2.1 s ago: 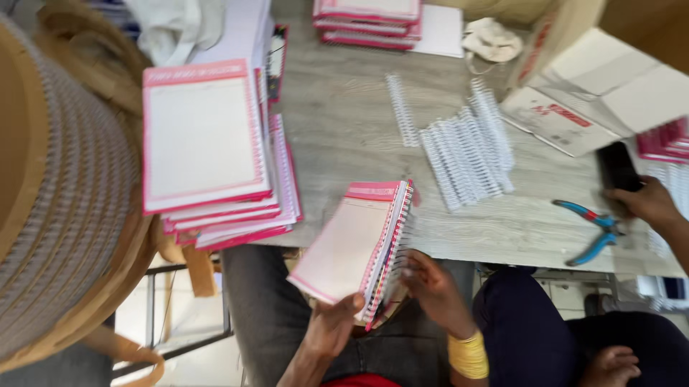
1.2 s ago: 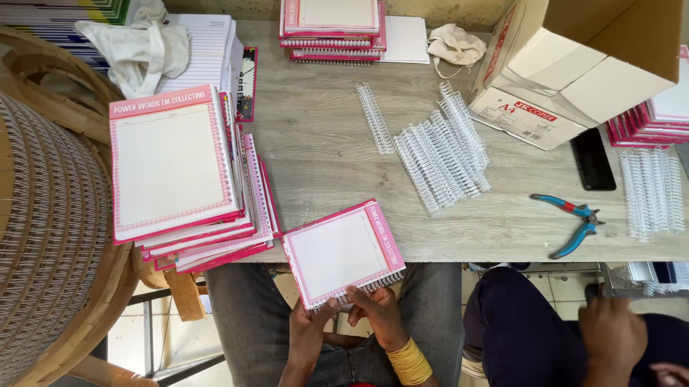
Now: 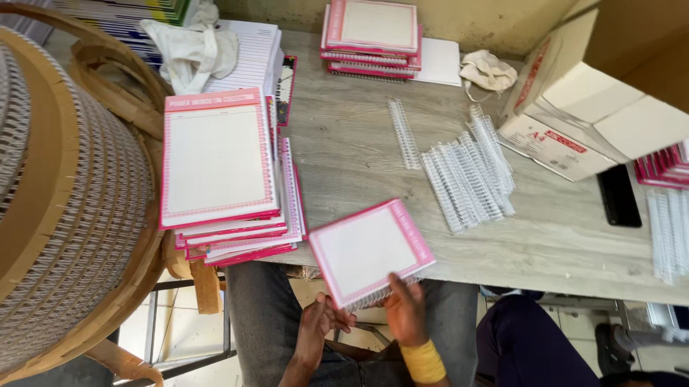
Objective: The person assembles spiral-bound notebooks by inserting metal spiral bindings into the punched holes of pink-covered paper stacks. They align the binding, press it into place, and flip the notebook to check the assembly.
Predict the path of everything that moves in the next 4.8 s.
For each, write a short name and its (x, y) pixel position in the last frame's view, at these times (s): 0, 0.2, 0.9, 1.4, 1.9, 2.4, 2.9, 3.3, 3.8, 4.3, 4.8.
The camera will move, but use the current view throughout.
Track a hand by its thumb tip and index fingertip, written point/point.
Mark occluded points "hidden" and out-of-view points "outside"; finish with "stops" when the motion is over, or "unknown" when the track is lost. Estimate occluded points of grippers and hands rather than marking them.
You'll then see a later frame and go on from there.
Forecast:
pink spiral-bound notebook: (371, 253) (411, 121) (375, 36) stops
stack of pink-bordered punched pages: (217, 157) (217, 157) (217, 157) (217, 157) (219, 166) (240, 190) (244, 189) (246, 189) (254, 186) (269, 182) (322, 182)
left hand: (323, 300)/(351, 314) (330, 296)/(335, 302) (351, 296)/(349, 307) (263, 214)/(267, 202) (265, 234)/(269, 220) (300, 259)/(288, 241) (214, 249)/(184, 235) (202, 262)/(187, 251) (248, 266)/(186, 254) (236, 266)/(188, 254) (233, 261)/(188, 249)
right hand: (393, 282)/(395, 292) (426, 168)/(432, 173) (351, 161)/(348, 160) (372, 263)/(364, 263) (368, 272)/(360, 272) (326, 276)/(321, 240) (311, 283)/(310, 242) (318, 270)/(308, 241) (333, 247)/(319, 227) (334, 223)/(336, 228) (380, 207)/(378, 195)

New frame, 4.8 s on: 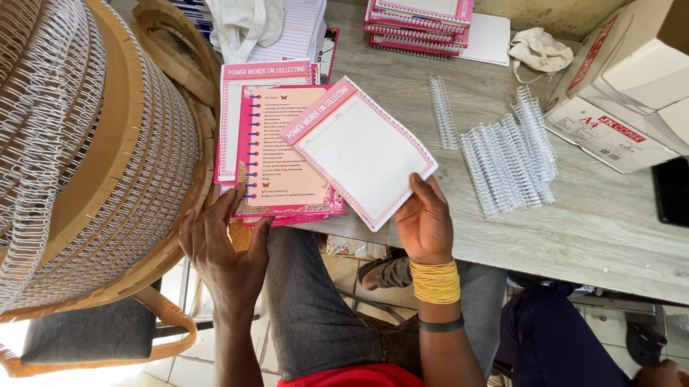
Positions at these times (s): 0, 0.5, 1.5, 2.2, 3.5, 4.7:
stack of pink-bordered punched pages: (358, 153) (411, 228) (408, 246) (377, 254) (419, 220) (400, 226)
left hand: (274, 219)/(234, 203) (277, 219)/(263, 209) (398, 312)/(399, 297) (362, 286)/(365, 290) (382, 226)/(383, 223) (368, 262)/(375, 266)
right hand: (417, 179)/(415, 167) (442, 267)/(448, 247) (439, 287)/(443, 271) (416, 299)/(397, 289) (447, 244)/(446, 240) (421, 162)/(443, 139)

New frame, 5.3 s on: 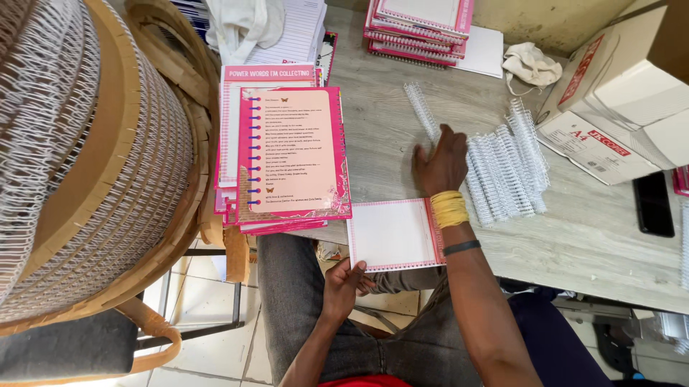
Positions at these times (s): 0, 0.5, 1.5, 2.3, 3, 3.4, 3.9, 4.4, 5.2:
white metal spiral binding: (425, 113) (411, 74) (410, 139) (406, 299) (401, 298) (403, 277) (407, 277) (403, 277) (395, 273)
white metal spiral binding: (419, 114) (401, 78) (360, 144) stops
right hand: (420, 154)/(444, 132) (439, 88)/(448, 74) (407, 153)/(428, 169) (378, 293)/(368, 307) (377, 286)/(383, 276) (380, 286)/(379, 299) (392, 276)/(395, 294) (424, 280)/(420, 283) (451, 274)/(432, 294)

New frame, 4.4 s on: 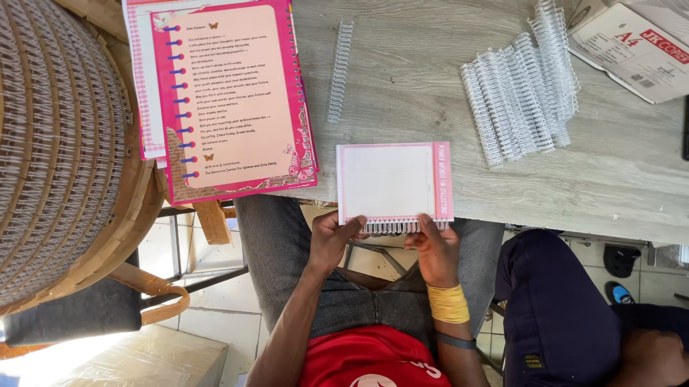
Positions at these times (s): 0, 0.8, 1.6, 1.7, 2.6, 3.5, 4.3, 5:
stack of pink-bordered punched pages: (394, 185) (397, 182) (397, 183) (398, 184) (434, 192) (397, 204) (412, 174) (421, 177)
pink printed notebook covers: (231, 99) (231, 99) (231, 99) (231, 99) (231, 99) (231, 99) (231, 99) (375, 185)
white metal spiral binding: (401, 226) (392, 222) (394, 224) (393, 225) (478, 230) (441, 234) (398, 207) (423, 218)
left hand: (366, 226)/(363, 236) (369, 230)/(365, 234) (367, 217)/(365, 235) (367, 218)/(365, 231) (375, 263)/(380, 228) (366, 249)/(370, 232) (307, 208)/(315, 206) (295, 237)/(283, 229)
right hand: (424, 226)/(420, 230) (454, 218)/(433, 240) (419, 218)/(409, 241) (422, 217)/(408, 238) (481, 221)/(475, 202) (454, 221)/(445, 205) (381, 214)/(383, 193) (419, 268)/(401, 216)

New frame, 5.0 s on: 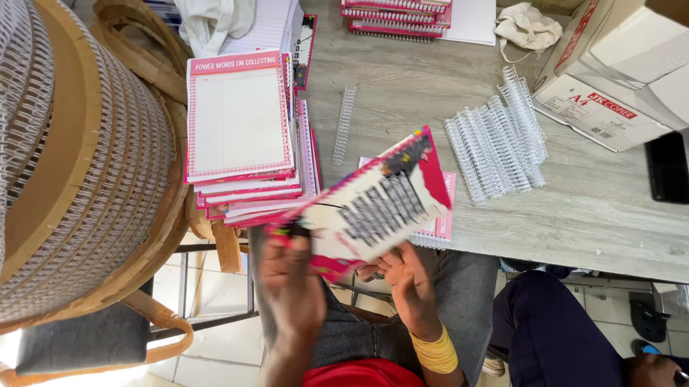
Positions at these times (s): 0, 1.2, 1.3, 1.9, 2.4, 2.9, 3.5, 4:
stack of pink-bordered punched pages: (428, 215) (428, 215) (428, 215) (428, 215) (428, 215) (401, 214) (373, 214) (373, 214)
pink printed notebook covers: (366, 206) (406, 249) (408, 248) (418, 182) (489, 197) (532, 208) (481, 239) (464, 240)
white metal spiral binding: (422, 241) (422, 241) (422, 241) (422, 241) (422, 241) (416, 249) (414, 222) (413, 223)
left hand: (298, 252)/(288, 245) (355, 258)/(365, 251) (363, 260)/(369, 247) (386, 199)/(383, 182) (368, 249)/(356, 245) (379, 252)/(384, 253) (402, 267)/(399, 261) (402, 267)/(397, 260)
right hand: (406, 281)/(392, 239) (513, 294)/(516, 287) (450, 270)/(452, 256) (434, 210)/(435, 187) (467, 227)/(473, 212) (500, 241)/(515, 213) (492, 285)/(496, 263) (478, 278)/(479, 260)

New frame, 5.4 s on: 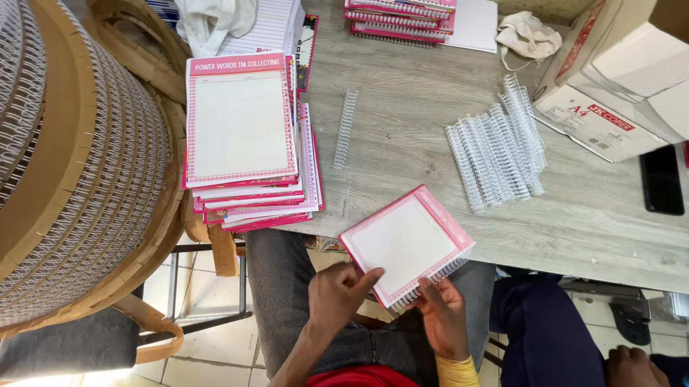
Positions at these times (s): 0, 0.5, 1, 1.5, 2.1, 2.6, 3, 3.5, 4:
stack of pink-bordered punched pages: (407, 245) (395, 242) (395, 243) (395, 244) (396, 250) (388, 299) (373, 303) (409, 277) outside
white metal spiral binding: (431, 283) (410, 282) (404, 283) (411, 283) (403, 290) (352, 327) (329, 322) hidden hidden
left hand: (383, 281)/(354, 300) (378, 288)/(367, 264) (374, 286)/(364, 261) (379, 289)/(375, 272) (376, 296)/(373, 274) (350, 287)/(355, 285) (339, 274)/(346, 280) (342, 240)/(359, 231) (350, 238)/(354, 222)
right hand: (422, 289)/(421, 279) (400, 285)/(392, 296) (440, 275)/(444, 285) (419, 285)/(423, 298) (442, 278)/(438, 280) (460, 318)/(435, 305) (456, 343)/(416, 328) (456, 293)/(450, 284) (439, 25)/(427, 21)

